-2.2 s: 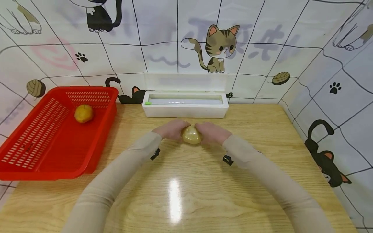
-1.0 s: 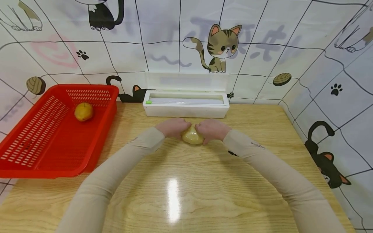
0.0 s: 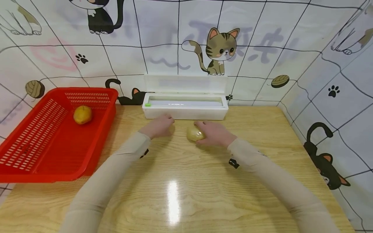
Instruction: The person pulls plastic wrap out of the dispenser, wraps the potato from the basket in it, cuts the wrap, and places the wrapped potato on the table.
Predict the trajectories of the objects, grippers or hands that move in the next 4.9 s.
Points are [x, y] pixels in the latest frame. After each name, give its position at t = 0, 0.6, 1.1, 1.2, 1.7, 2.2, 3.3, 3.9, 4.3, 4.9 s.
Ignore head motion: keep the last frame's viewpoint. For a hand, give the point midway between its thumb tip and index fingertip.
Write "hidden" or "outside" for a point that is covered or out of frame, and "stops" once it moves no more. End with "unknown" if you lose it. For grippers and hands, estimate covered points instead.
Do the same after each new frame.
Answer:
pale plastic-wrapped potato: [196, 133] [253, 124] [253, 125] [255, 128] stops
clear plastic wrap sheet: hidden hidden hidden hidden hidden [186, 104] [185, 103] [183, 98] [184, 91] [183, 86]
left hand: [175, 129] [161, 128] [159, 117] [158, 113] [157, 107] [158, 104] [157, 101] [152, 90] [151, 79] [148, 67]
right hand: [198, 133] [253, 120] [250, 120] [248, 117] [219, 106] [218, 104] [219, 99] [218, 92] [219, 84] [222, 73]

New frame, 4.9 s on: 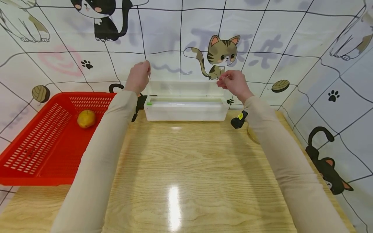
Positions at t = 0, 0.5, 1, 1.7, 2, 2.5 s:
clear plastic wrap sheet: [185, 91] [185, 86] [186, 80] [185, 73] [185, 71] hidden
left hand: [151, 72] [150, 62] [148, 51] [143, 33] [142, 28] unknown
right hand: [223, 78] [226, 70] [229, 58] [232, 41] [233, 36] unknown

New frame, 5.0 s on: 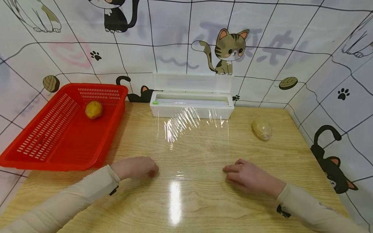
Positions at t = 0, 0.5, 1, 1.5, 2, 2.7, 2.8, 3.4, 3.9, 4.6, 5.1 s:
golden yellow potato: [94, 110] [94, 110] [94, 110] [94, 110] [96, 110] [96, 102] [97, 100] [128, 101] [162, 122] [189, 147] [193, 146]
left hand: [150, 175] [149, 163] [111, 106] [96, 102] [102, 107] [103, 103] [104, 102] [133, 104] [167, 126] [196, 149] [200, 147]
right hand: [231, 181] [231, 181] [230, 176] [230, 175] [232, 176] [230, 176] [230, 175] [229, 175] stops

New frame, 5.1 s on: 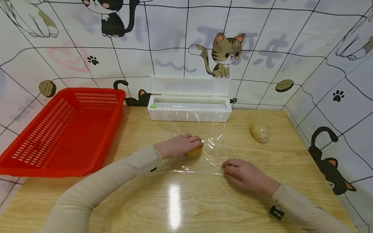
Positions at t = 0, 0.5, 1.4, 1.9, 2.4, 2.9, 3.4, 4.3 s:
clear plastic wrap sheet: [189, 142] [189, 141] [190, 137] stops
left hand: [198, 150] [197, 153] [184, 162] [161, 164] [161, 157] [161, 164] [159, 152] [157, 146]
right hand: [228, 175] [227, 175] [230, 161] [229, 153] [229, 148] [228, 146] [229, 145] [226, 146]

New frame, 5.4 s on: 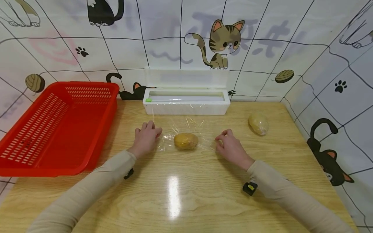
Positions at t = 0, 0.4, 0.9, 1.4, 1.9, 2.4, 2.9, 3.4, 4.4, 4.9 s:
golden yellow potato: [186, 141] [186, 141] [186, 141] [186, 141] [186, 141] [187, 138] [187, 135] [186, 131] [187, 127] [184, 124]
clear plastic wrap sheet: [186, 130] [186, 130] [186, 130] [186, 130] [187, 129] [187, 127] [187, 126] [186, 123] [187, 120] [185, 121]
left hand: [159, 138] [160, 136] [160, 140] [155, 140] [164, 138] [186, 139] [186, 136] [184, 130] [187, 124] [183, 118]
right hand: [219, 142] [219, 147] [219, 151] [219, 150] [215, 143] [194, 140] [193, 136] [193, 132] [192, 129] [196, 117]

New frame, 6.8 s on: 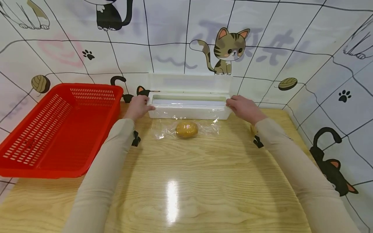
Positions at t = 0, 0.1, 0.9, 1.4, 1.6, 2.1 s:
left hand: [154, 106] [154, 105] [157, 107] [159, 114] [161, 116] [164, 116]

